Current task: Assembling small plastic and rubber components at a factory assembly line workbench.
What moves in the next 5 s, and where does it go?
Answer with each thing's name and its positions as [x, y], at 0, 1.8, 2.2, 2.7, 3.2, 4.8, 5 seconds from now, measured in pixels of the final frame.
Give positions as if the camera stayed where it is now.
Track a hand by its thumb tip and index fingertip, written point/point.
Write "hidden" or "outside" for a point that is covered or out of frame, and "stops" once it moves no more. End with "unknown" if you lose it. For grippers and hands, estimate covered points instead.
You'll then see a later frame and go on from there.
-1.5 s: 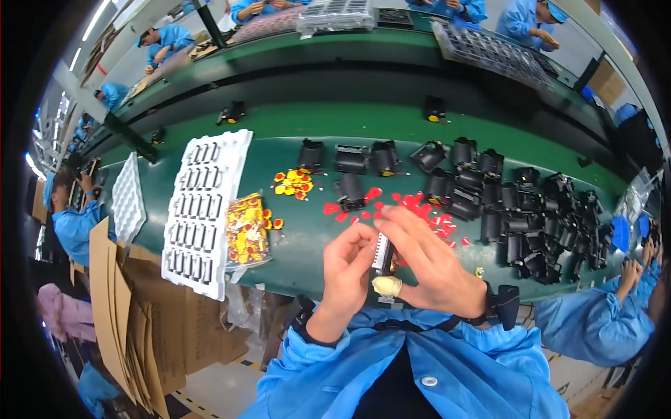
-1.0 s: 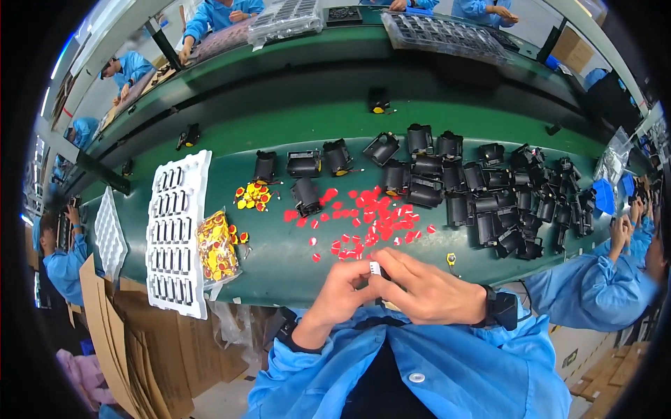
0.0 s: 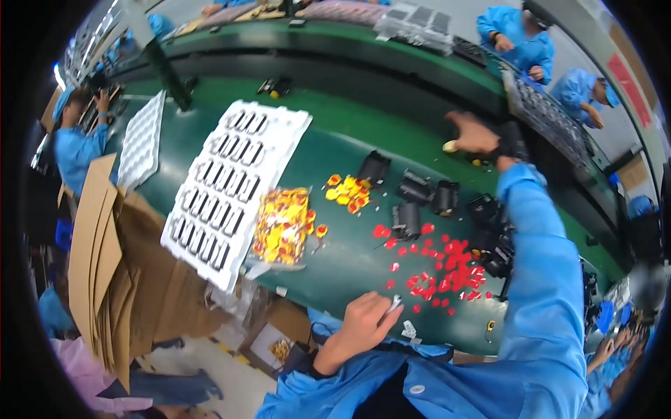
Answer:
black print head with orange ribbon: [457, 130] [414, 124] stops
black print head with orange ribbon: hidden hidden [485, 339] [489, 336] hidden [499, 171] [499, 171]
white paper strip: hidden hidden hidden [442, 334] [419, 315] [463, 341] hidden
left hand: [399, 307]/[384, 312] [243, 144]/[235, 142] [427, 337]/[428, 331] [442, 347]/[447, 342] [432, 317]/[422, 325] [450, 349]/[451, 342] [471, 409]/[473, 399]
right hand: [450, 143]/[448, 116] [453, 379]/[455, 365] [441, 353]/[449, 331] [453, 351]/[459, 335] [499, 271]/[512, 248] [507, 301]/[511, 285] [478, 403]/[487, 394]

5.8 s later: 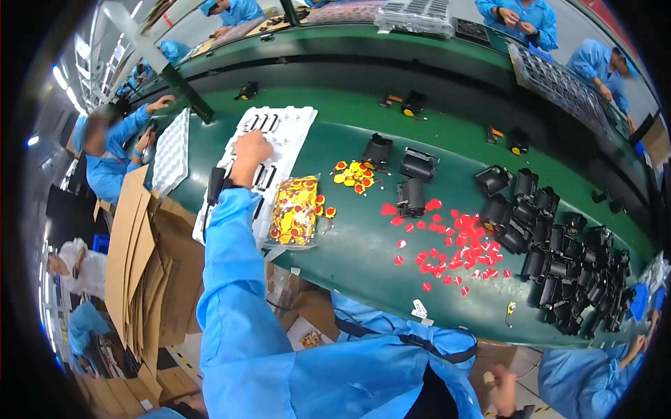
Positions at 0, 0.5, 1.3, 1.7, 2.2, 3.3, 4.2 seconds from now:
black print head with orange ribbon: hidden [301, 161] [445, 330] [546, 182] [551, 160] stops
white paper strip: hidden [288, 152] [422, 331] [358, 274] [350, 276] [348, 274] [355, 277]
black plastic housing: [615, 207] [615, 207] [615, 207] [615, 207] [615, 207] [615, 207] [482, 174]
left hand: [264, 148]/[258, 142] [302, 171]/[302, 169] [434, 333]/[429, 335] [370, 270]/[370, 281] [359, 266]/[359, 280] [356, 263]/[356, 275] [363, 268]/[363, 276]
right hand: [487, 378]/[489, 371] [468, 345]/[475, 322] [448, 340]/[447, 327] [540, 206]/[547, 166] [564, 171]/[566, 143] [546, 268]/[543, 246] [489, 205]/[477, 184]

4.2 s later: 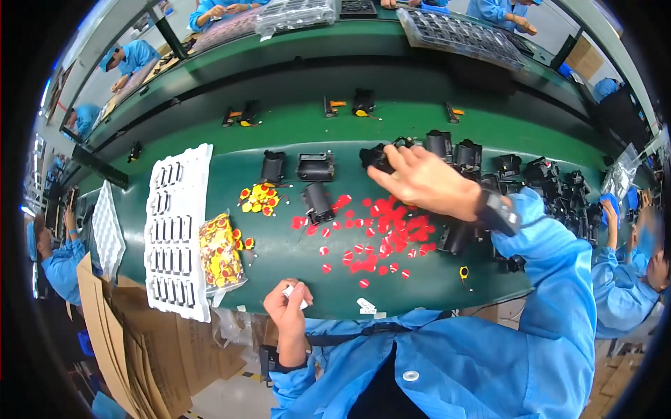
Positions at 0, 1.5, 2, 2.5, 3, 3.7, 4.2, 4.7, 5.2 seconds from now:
black print head with orange ribbon: hidden hidden hidden hidden [188, 160] [430, 327] [476, 235] [499, 167] [507, 123]
white paper strip: hidden hidden hidden hidden hidden [395, 317] [344, 308] [310, 293] [319, 296]
black plastic housing: [316, 167] [316, 167] [316, 167] [316, 167] [316, 167] [316, 167] [316, 167] [316, 167] [389, 108]
black plastic housing: [376, 159] [367, 183] stops
left hand: [299, 285]/[302, 293] [432, 344]/[441, 334] [430, 358]/[434, 349] [174, 172]/[167, 170] [200, 166]/[194, 168] [397, 332]/[405, 312] [355, 308]/[352, 312] [317, 288]/[316, 292] [329, 288]/[320, 305]
right hand: [401, 184]/[380, 167] [442, 347]/[441, 321] [476, 351]/[480, 346] [466, 338]/[461, 330] [442, 346]/[437, 330] [407, 334]/[401, 322] [487, 215]/[490, 182] [516, 129]/[509, 110] [391, 114]/[380, 113]

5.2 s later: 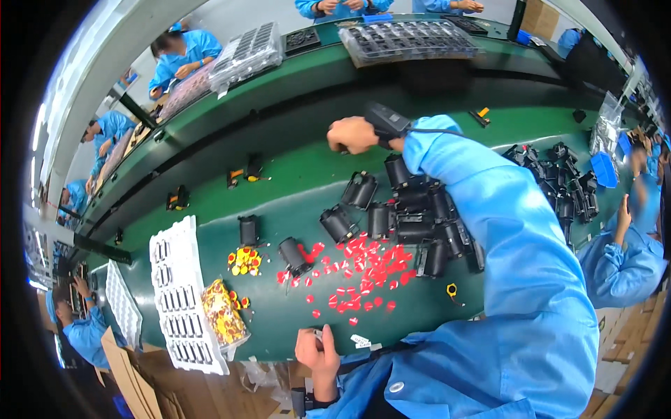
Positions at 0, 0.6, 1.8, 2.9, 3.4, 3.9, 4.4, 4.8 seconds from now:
black plastic housing: [344, 145] [322, 152] stops
black plastic housing: [247, 229] [247, 229] [501, 103] [466, 116] stops
black plastic housing: [294, 257] [294, 257] [294, 257] [294, 257] [297, 257] [283, 244] [271, 232] [271, 232]
black plastic housing: [380, 221] [380, 221] [380, 221] [380, 221] [380, 221] [379, 222] [379, 222] [502, 97]
left hand: [326, 327]/[321, 344] [331, 325]/[326, 337] [324, 326]/[320, 341] [485, 367]/[484, 360] [306, 275]/[290, 256] [290, 244]/[280, 209] [328, 241]/[324, 228] [282, 283]/[274, 271]
right hand: [353, 145]/[342, 146] [339, 216]/[323, 204] [505, 115]/[493, 91] outside [408, 280]/[405, 269] [389, 222]/[389, 215] [384, 225]/[383, 216] [506, 102]/[503, 94]

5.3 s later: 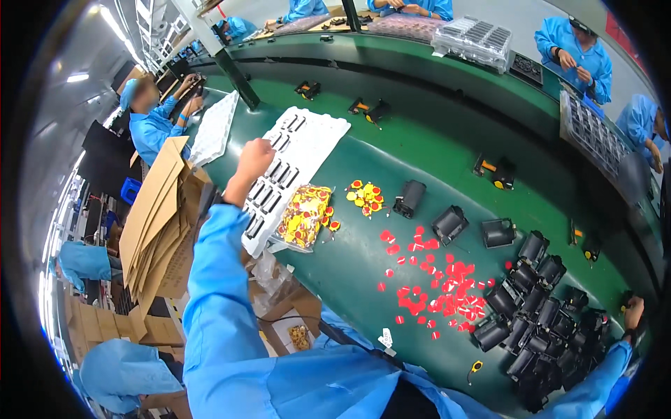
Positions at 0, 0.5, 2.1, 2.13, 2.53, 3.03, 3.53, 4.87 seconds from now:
black print head with orange ribbon: hidden hidden hidden hidden hidden [616, 272] [613, 296] [613, 296]
white paper strip: hidden hidden hidden hidden [406, 353] [327, 274] [337, 276] [412, 399]
left hand: [265, 153]/[262, 153] [288, 139]/[286, 136] [404, 357]/[402, 355] [405, 357]/[403, 354] [400, 354]/[409, 353] [333, 270]/[331, 275] [343, 273]/[337, 277] [408, 403]/[406, 400]

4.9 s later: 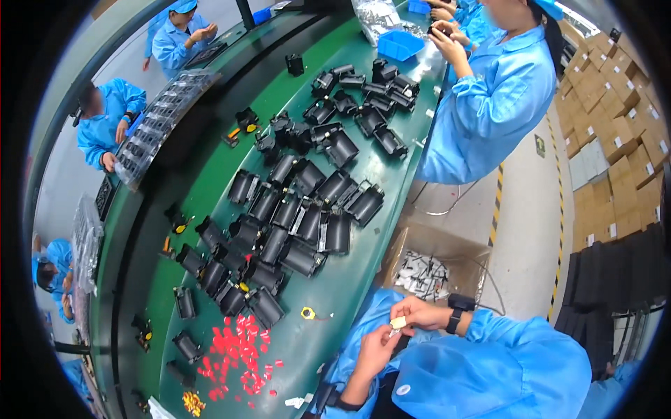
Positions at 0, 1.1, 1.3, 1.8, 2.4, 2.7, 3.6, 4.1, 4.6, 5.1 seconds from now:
black plastic housing: [187, 346] [187, 346] [187, 346] [187, 346] [187, 346] [187, 346] [187, 346] [187, 347] [230, 356] [237, 354]
yellow disc with wire: [307, 313] [307, 313] [307, 313] [307, 313] [307, 313] [307, 311] [308, 370] [202, 337] [216, 352] [239, 365]
left hand: [401, 335]/[399, 335] [334, 346]/[335, 345] [335, 346]/[335, 344] [348, 348]/[346, 349] [312, 376]/[311, 389] [308, 375]/[307, 383] [317, 368]/[312, 367] [205, 362]/[192, 353] [236, 361]/[232, 352] [257, 363]/[242, 356]
right hand: [394, 326]/[396, 327] [447, 348]/[451, 345] [443, 340]/[446, 339] [352, 328]/[348, 322] [363, 354]/[356, 348] [336, 316]/[334, 310] [332, 361]/[320, 356] [218, 337]/[216, 330] [226, 344]/[226, 344] [249, 355]/[249, 351]

